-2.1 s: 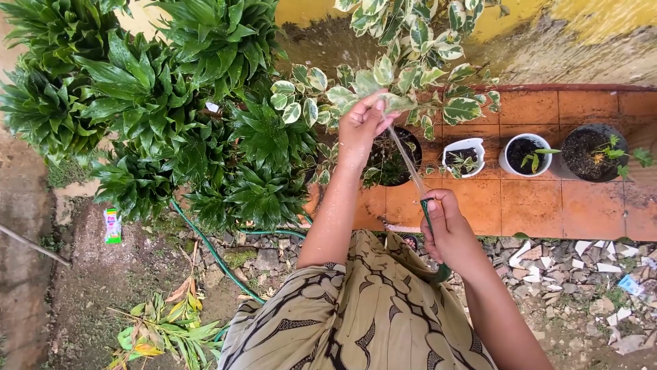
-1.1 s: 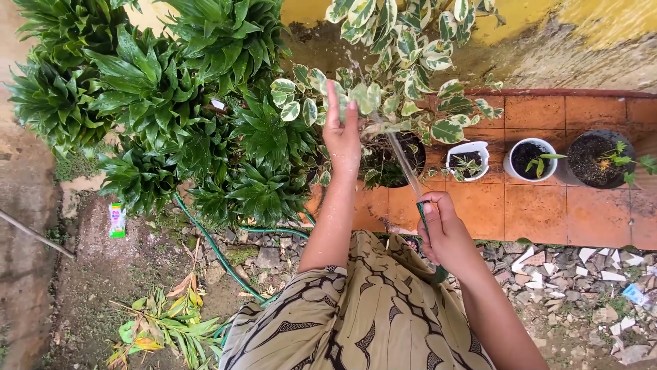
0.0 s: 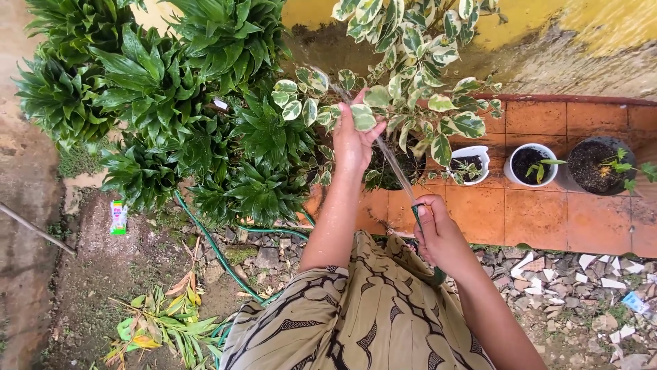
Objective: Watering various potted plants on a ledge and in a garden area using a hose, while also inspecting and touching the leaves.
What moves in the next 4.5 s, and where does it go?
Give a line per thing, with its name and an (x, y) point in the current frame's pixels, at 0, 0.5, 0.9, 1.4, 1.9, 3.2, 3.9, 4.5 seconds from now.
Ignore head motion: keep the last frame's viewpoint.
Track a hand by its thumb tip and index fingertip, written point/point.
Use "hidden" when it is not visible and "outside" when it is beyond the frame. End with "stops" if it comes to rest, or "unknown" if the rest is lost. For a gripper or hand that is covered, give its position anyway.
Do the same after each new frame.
green garden hose: (418, 219) (423, 219) (427, 220) (434, 223) (443, 217) (439, 217) (508, 258) (486, 257)
variegated green and cream plant: (406, 77) (410, 78) (417, 79) (417, 80) (423, 99) (432, 81) (493, 76) (469, 80)
left hand: (340, 104)/(366, 93) (347, 104)/(367, 98) (363, 112)/(373, 100) (362, 103)/(372, 100) (431, 119)/(418, 112) (374, 108)/(374, 89) (532, 122)/(532, 87) (491, 121)/(487, 111)
right hand: (425, 211)/(414, 209) (431, 210)/(421, 209) (435, 212)/(424, 210) (442, 214)/(432, 212) (446, 206)/(441, 207) (448, 205)/(437, 204) (521, 247)/(513, 243) (498, 248)/(487, 243)

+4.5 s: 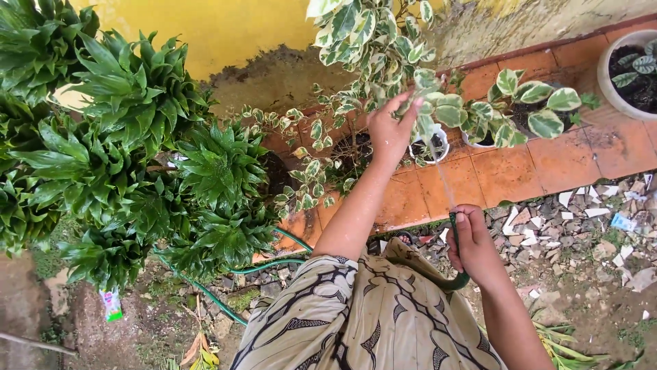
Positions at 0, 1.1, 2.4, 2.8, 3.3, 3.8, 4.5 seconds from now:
green garden hose: (455, 228) (439, 231) (443, 225) (466, 231) (518, 253) (523, 264) (529, 259)
variegated green and cream plant: (385, 74) (371, 82) (351, 59) (430, 33) (535, 110) (538, 139) (539, 141)
left hand: (416, 104)/(411, 95) (395, 116)/(395, 134) (378, 105)/(328, 75) (409, 74)/(408, 13) (509, 148)/(528, 121) (510, 161)/(540, 139) (523, 174)/(552, 153)
right hand: (463, 217)/(452, 215) (445, 218)/(435, 217) (451, 212)/(439, 211) (471, 220)/(464, 218) (534, 245)/(523, 237) (540, 258)/(529, 253) (545, 252)/(533, 248)

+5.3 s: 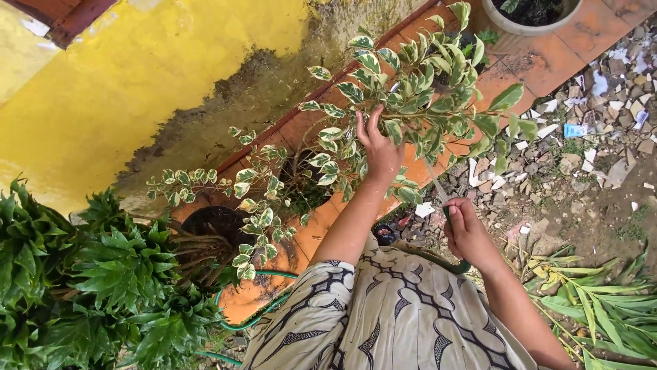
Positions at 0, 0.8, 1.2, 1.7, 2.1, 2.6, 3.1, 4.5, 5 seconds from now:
green garden hose: (448, 220) (441, 219) (441, 214) (436, 204) (430, 225) (393, 183) (388, 183) (325, 211) (321, 211)
variegated green and cream plant: (406, 108) (397, 105) (401, 102) (419, 120) (417, 151) (389, 149) (404, 148) (363, 162) (263, 157)
left hand: (408, 130)/(390, 112) (408, 124)/(380, 109) (407, 131)/(399, 139) (434, 170)/(422, 146) (421, 200)/(412, 190) (325, 127)/(327, 125) (350, 131)/(350, 124) (299, 151)/(295, 139) (260, 165)/(251, 159)
right hand: (455, 210)/(445, 208) (449, 209)/(438, 207) (448, 202)/(436, 200) (442, 193)/(431, 192) (425, 160)/(415, 144) (394, 179)/(386, 171) (392, 185)/(383, 168) (322, 202)/(321, 199) (321, 206)/(325, 207)

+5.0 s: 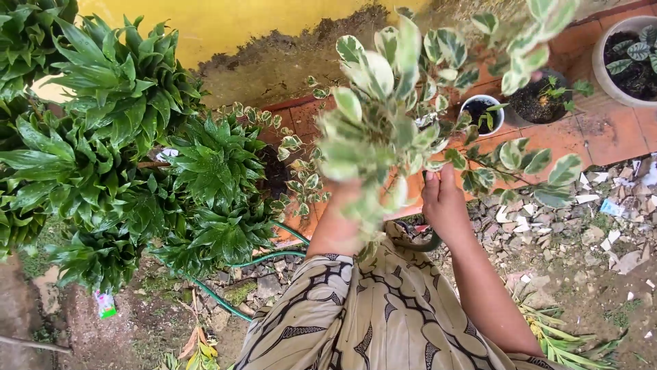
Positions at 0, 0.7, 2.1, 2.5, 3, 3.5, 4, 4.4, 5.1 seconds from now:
green garden hose: (427, 183) (413, 189) (414, 232) (413, 177) (385, 184) (414, 178) (413, 190) (414, 190) (419, 197)
variegated green and cream plant: (395, 108) (375, 68) (362, 94) stops
left hand: (386, 115)/(383, 106) (340, 77)/(336, 59) (397, 185)/(402, 193) (400, 208)/(410, 228) (374, 211)/(377, 239) (420, 210)/(423, 238) (428, 209)/(438, 233) stops
right hand: (433, 177)/(431, 180) (420, 186)/(413, 182) (416, 225)/(412, 224) (428, 141)/(418, 138) (398, 160)/(393, 155) (416, 153)/(408, 151) (395, 168)/(393, 171) (400, 169)/(398, 177) (403, 180)/(404, 189)

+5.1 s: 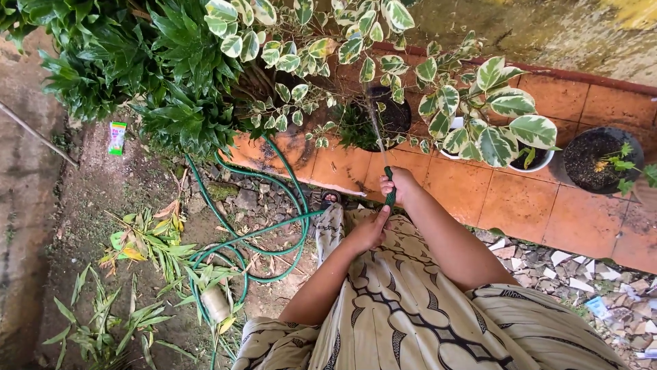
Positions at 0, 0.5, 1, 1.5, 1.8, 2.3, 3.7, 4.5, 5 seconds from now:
green garden hose: (391, 189) (392, 201) (384, 200) (383, 202) (387, 202) (402, 210) (406, 205) (406, 212) (368, 215)
left hand: (386, 205)/(389, 230) (385, 214)/(389, 236) (378, 214)/(385, 235) (380, 217)/(387, 239) (379, 215)/(386, 237) (395, 220)/(397, 241) (399, 217)/(400, 236) (399, 230)/(400, 246) (341, 234)/(350, 242)
right hand: (391, 167)/(386, 176) (392, 183)/(387, 188) (381, 179)/(379, 185) (375, 182)/(374, 190) (387, 182)/(383, 188) (408, 192)/(401, 195) (411, 177)/(407, 186) (407, 183)/(402, 192) (391, 181)/(383, 186)

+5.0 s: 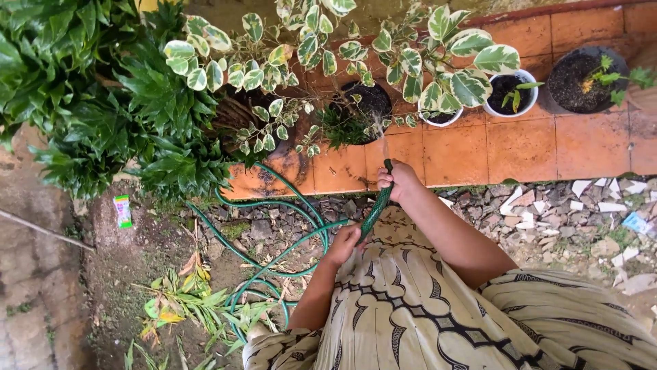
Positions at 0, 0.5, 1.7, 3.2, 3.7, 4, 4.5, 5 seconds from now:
green garden hose: (381, 200) (378, 211) (483, 79) outside outside outside (450, 51) (461, 42)
variegated green and cream plant: (328, 51) (328, 51) (328, 51) (328, 51) outside (234, 6) (196, 97) (206, 90)
left hand: (361, 227)/(372, 232) (340, 237)/(337, 254) (497, 127)/(497, 169) outside outside outside (219, 85)/(234, 91) (230, 91)/(240, 90)
right hand: (392, 161)/(386, 168) (389, 172)/(388, 176) (416, 48)/(428, 58) outside outside outside (417, 34)/(406, 51) (427, 22)/(413, 38)

